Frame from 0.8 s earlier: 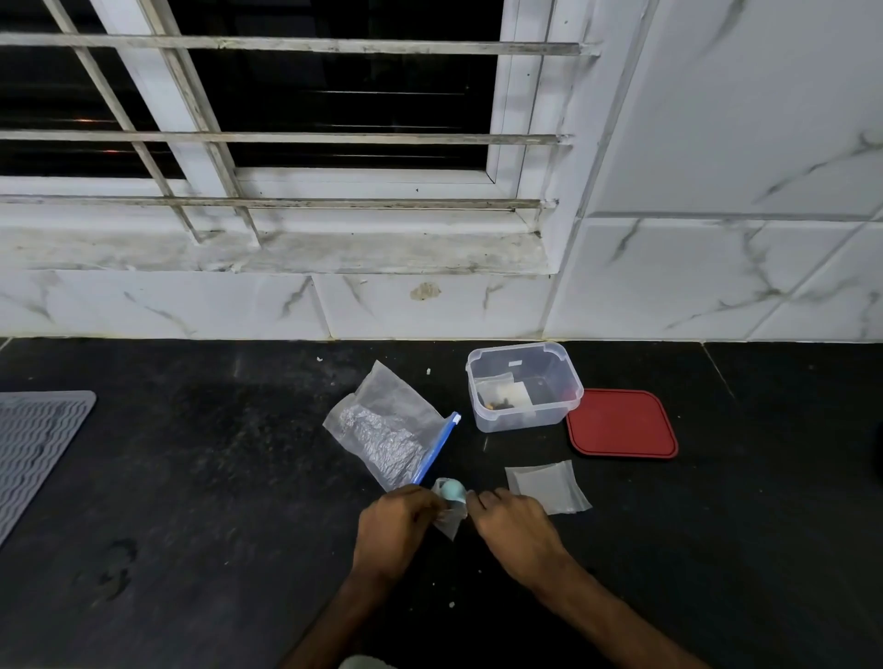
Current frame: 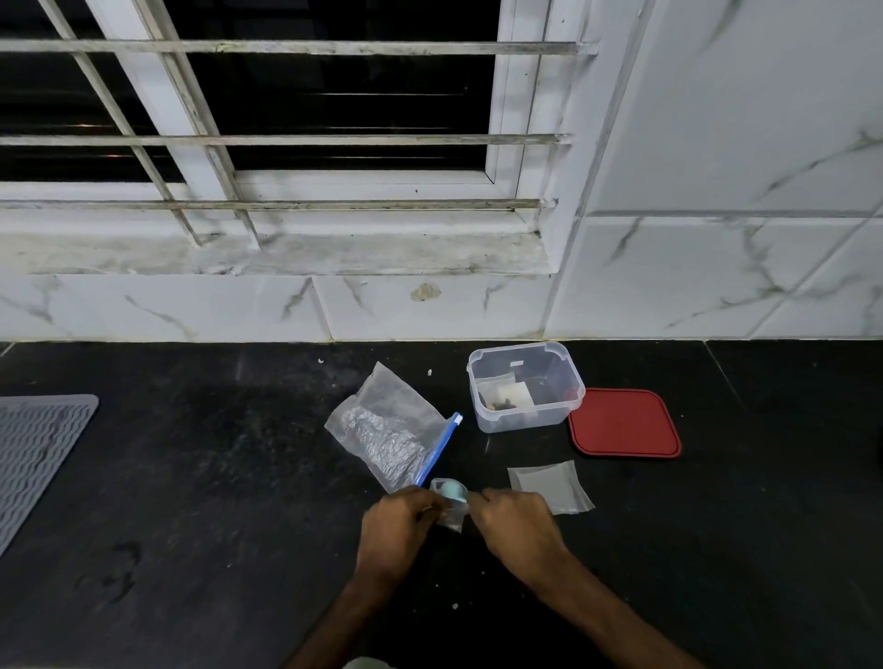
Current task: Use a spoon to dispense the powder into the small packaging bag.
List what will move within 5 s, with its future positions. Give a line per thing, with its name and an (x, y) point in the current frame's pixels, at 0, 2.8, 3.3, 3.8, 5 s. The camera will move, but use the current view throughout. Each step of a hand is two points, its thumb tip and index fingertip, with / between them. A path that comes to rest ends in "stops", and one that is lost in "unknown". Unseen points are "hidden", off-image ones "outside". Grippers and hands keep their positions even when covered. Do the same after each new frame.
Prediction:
large clear zip bag with blue seal: (392, 429) (443, 502) (445, 495) (423, 499) (365, 464)
light blue measuring spoon: (455, 491) hidden hidden (404, 477) (505, 456)
small clear packaging bag: (450, 509) (384, 480) (386, 468) hidden (496, 482)
left hand: (441, 507)/(452, 502) (386, 477)/(403, 488) (386, 480)/(396, 478) (360, 489)/(371, 482) (493, 463)/(500, 442)

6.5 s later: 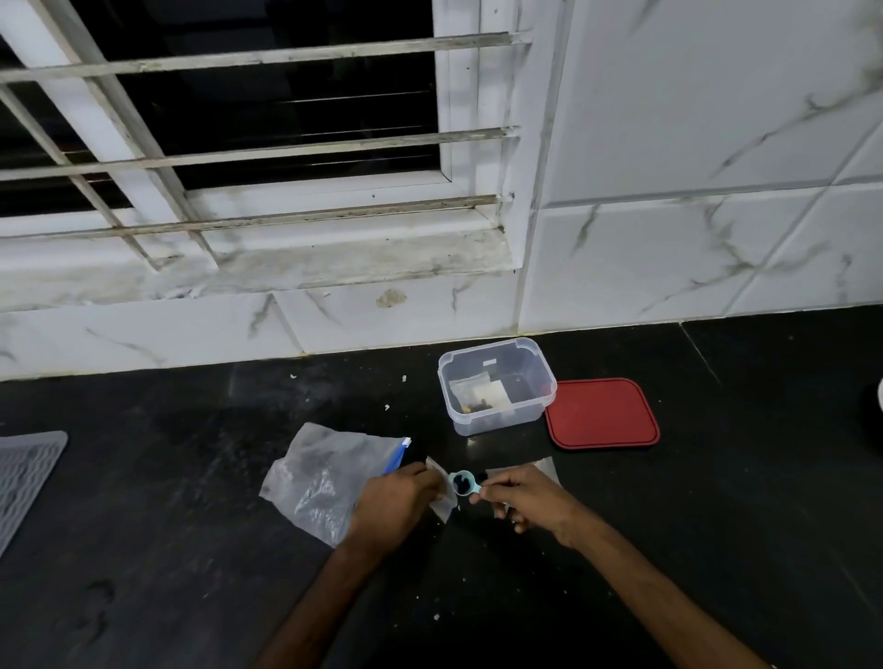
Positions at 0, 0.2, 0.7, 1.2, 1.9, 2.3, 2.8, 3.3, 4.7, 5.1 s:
light blue measuring spoon: (466, 484) (459, 486) (464, 510) (451, 492) (449, 483) (443, 488) (459, 469) (477, 460) (484, 484) (485, 481)
small clear packaging bag: (441, 492) (443, 498) (440, 523) (442, 514) (442, 504) (438, 503) (431, 491) (419, 495) (434, 482) (424, 463)
left hand: (440, 485)/(447, 478) (443, 502)/(450, 493) (444, 521)/(455, 510) (431, 511)/(444, 507) (427, 504)/(438, 499) (424, 502)/(435, 499) (417, 493)/(427, 488) (408, 493)/(412, 489) (421, 463)/(429, 460) (415, 444)/(421, 440)
right hand: (482, 491)/(471, 502) (472, 493)/(464, 504) (470, 513)/(467, 520) (456, 499)/(458, 512) (476, 527)/(470, 501) (449, 506)/(452, 501) (467, 485)/(465, 486) (485, 473)/(482, 475) (487, 467)/(478, 476) (420, 451)/(427, 440)

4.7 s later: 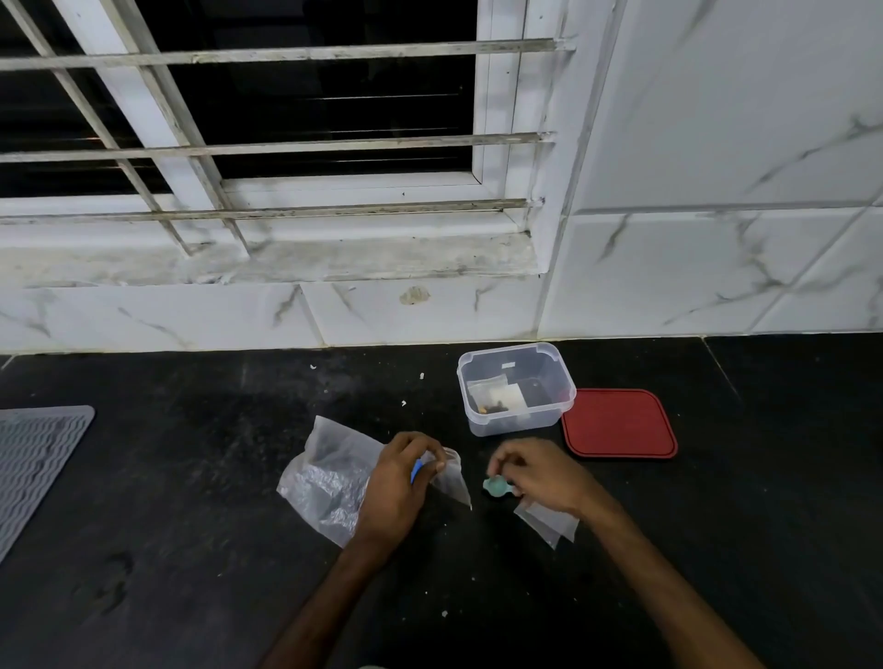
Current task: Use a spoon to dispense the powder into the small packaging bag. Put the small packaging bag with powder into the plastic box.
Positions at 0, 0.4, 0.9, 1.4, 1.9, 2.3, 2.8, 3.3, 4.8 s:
small clear packaging bag: (451, 479) (443, 459) (443, 430) (446, 446) (450, 447) (462, 459) (505, 361) (498, 390) (497, 393)
small clear packaging bag: (548, 519) (548, 519) (548, 519) (548, 519) (548, 519) (548, 519) (548, 519) (548, 519) (502, 489)
left hand: (439, 460)/(448, 457) (434, 440)/(442, 436) (420, 419)/(425, 419) (440, 421)/(441, 421) (442, 429)/(442, 425) (446, 429)/(448, 431) (476, 379)/(471, 371) (443, 396)/(440, 381) (502, 457)/(502, 471)
right hand: (505, 468)/(495, 476) (440, 447)/(447, 437) (457, 414)/(467, 426) (447, 423)/(450, 417) (455, 424)/(461, 424) (473, 430)/(481, 435) (514, 350)/(521, 356) (508, 372)/(519, 381) (501, 479)/(503, 477)

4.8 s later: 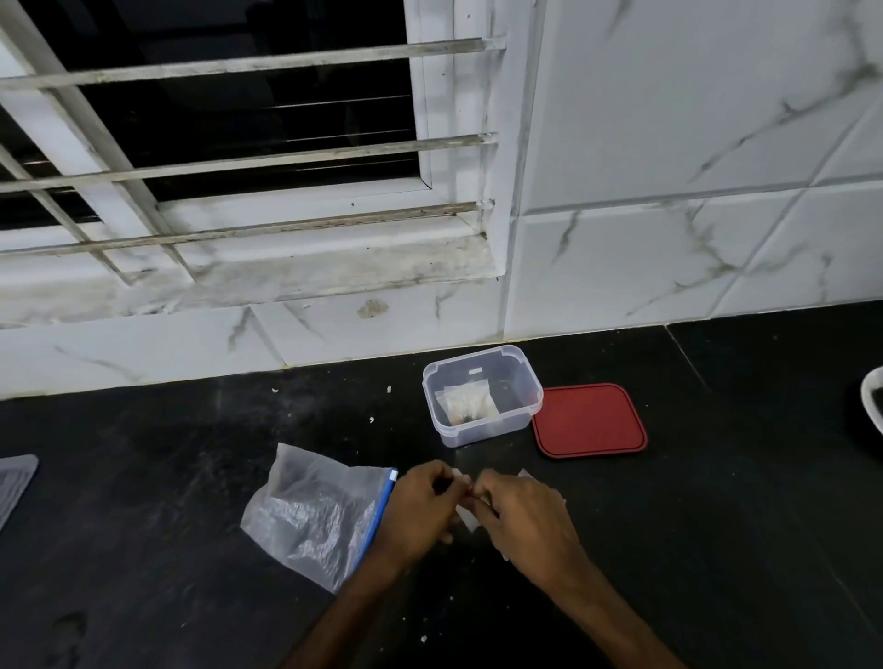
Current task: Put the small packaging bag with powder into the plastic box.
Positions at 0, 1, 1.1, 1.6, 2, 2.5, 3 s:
large clear zip bag with blue seal: (319, 515) (319, 515) (319, 515) (310, 511) (307, 496) (314, 477) (317, 454)
light blue measuring spoon: hidden (471, 514) (468, 522) (386, 528) (391, 487) (373, 453) (358, 453)
small clear packaging bag: (468, 506) (267, 597) (258, 597) (308, 594) (378, 597) (417, 531) (422, 540)
left hand: (465, 473)/(467, 487) (253, 577)/(259, 557) (246, 569)/(254, 557) (313, 536)/(307, 542) (373, 556)/(360, 563) (482, 522)/(471, 511) (355, 485)/(305, 465)
right hand: (465, 497)/(468, 494) (458, 523)/(475, 500) (446, 522)/(466, 513) (368, 515)/(362, 517) (373, 470)/(374, 471) (352, 434)/(352, 440) (338, 428)/(335, 435)

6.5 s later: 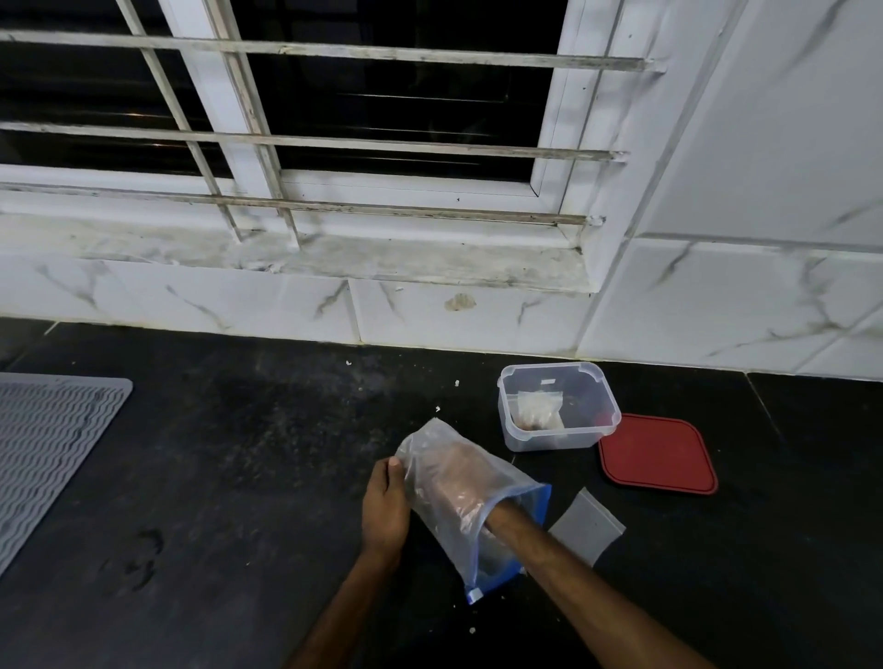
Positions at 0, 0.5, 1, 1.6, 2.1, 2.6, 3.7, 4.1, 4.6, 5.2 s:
large clear zip bag with blue seal: (466, 503) (453, 500) (432, 473) (403, 465) (404, 480) stops
light blue measuring spoon: hidden hidden hidden (448, 465) (488, 480) (553, 489) (515, 491) (512, 473) (510, 464) (515, 481)
small clear packaging bag: (498, 538) (498, 538) (498, 538) (498, 538) (498, 538) (498, 529) (519, 520) (530, 530) (520, 516) (510, 513)
left hand: (397, 458)/(414, 458) (374, 464)/(392, 470) (371, 475)/(390, 470) (342, 459)/(350, 454) (335, 415)/(315, 408) (566, 560)/(521, 521) (503, 496)/(497, 482) (513, 498)/(497, 483) (519, 494)/(497, 471) (503, 495)/(479, 476)
right hand: (508, 422)/(544, 434) (462, 451)/(438, 482) (438, 462)/(427, 469) (457, 471)/(456, 462) (500, 484)/(495, 473) (565, 499)/(561, 489) (523, 498)/(515, 487) (523, 483)/(526, 469) (524, 474)/(536, 454) (524, 494)/(533, 470)

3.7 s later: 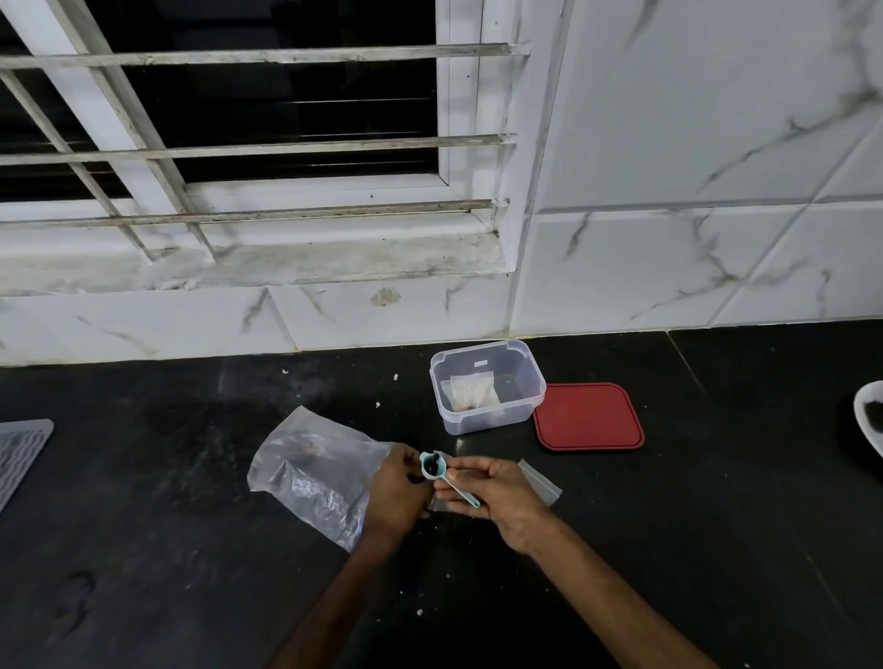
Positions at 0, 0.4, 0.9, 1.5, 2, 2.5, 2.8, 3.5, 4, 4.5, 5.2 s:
light blue measuring spoon: (439, 470) (435, 453) (429, 444) (437, 461) (444, 478) (443, 468) (445, 466) (468, 464) (475, 471) (454, 472) (466, 465)
small clear packaging bag: (448, 498) (459, 505) (447, 493) (438, 493) (429, 484) (428, 476) (428, 478) (439, 484) (454, 490) (448, 497) (445, 479)
left hand: (433, 477)/(426, 465) (443, 478)/(426, 466) (447, 473)/(422, 454) (431, 476)/(407, 461) (420, 475)/(397, 460) (432, 477)/(416, 462) (429, 472)/(413, 462) (433, 483)/(416, 466) (446, 482)/(430, 465) (438, 478)/(421, 460) (449, 468)/(433, 460)
right hand: (446, 475)/(440, 466) (445, 461)/(449, 447) (444, 452)/(453, 431) (448, 471)/(452, 448) (452, 486)/(443, 467) (458, 506)/(437, 466) (466, 547)/(449, 494) (482, 474)/(469, 460) (461, 478)/(472, 486) (448, 482)/(466, 478) (448, 474)/(463, 478)

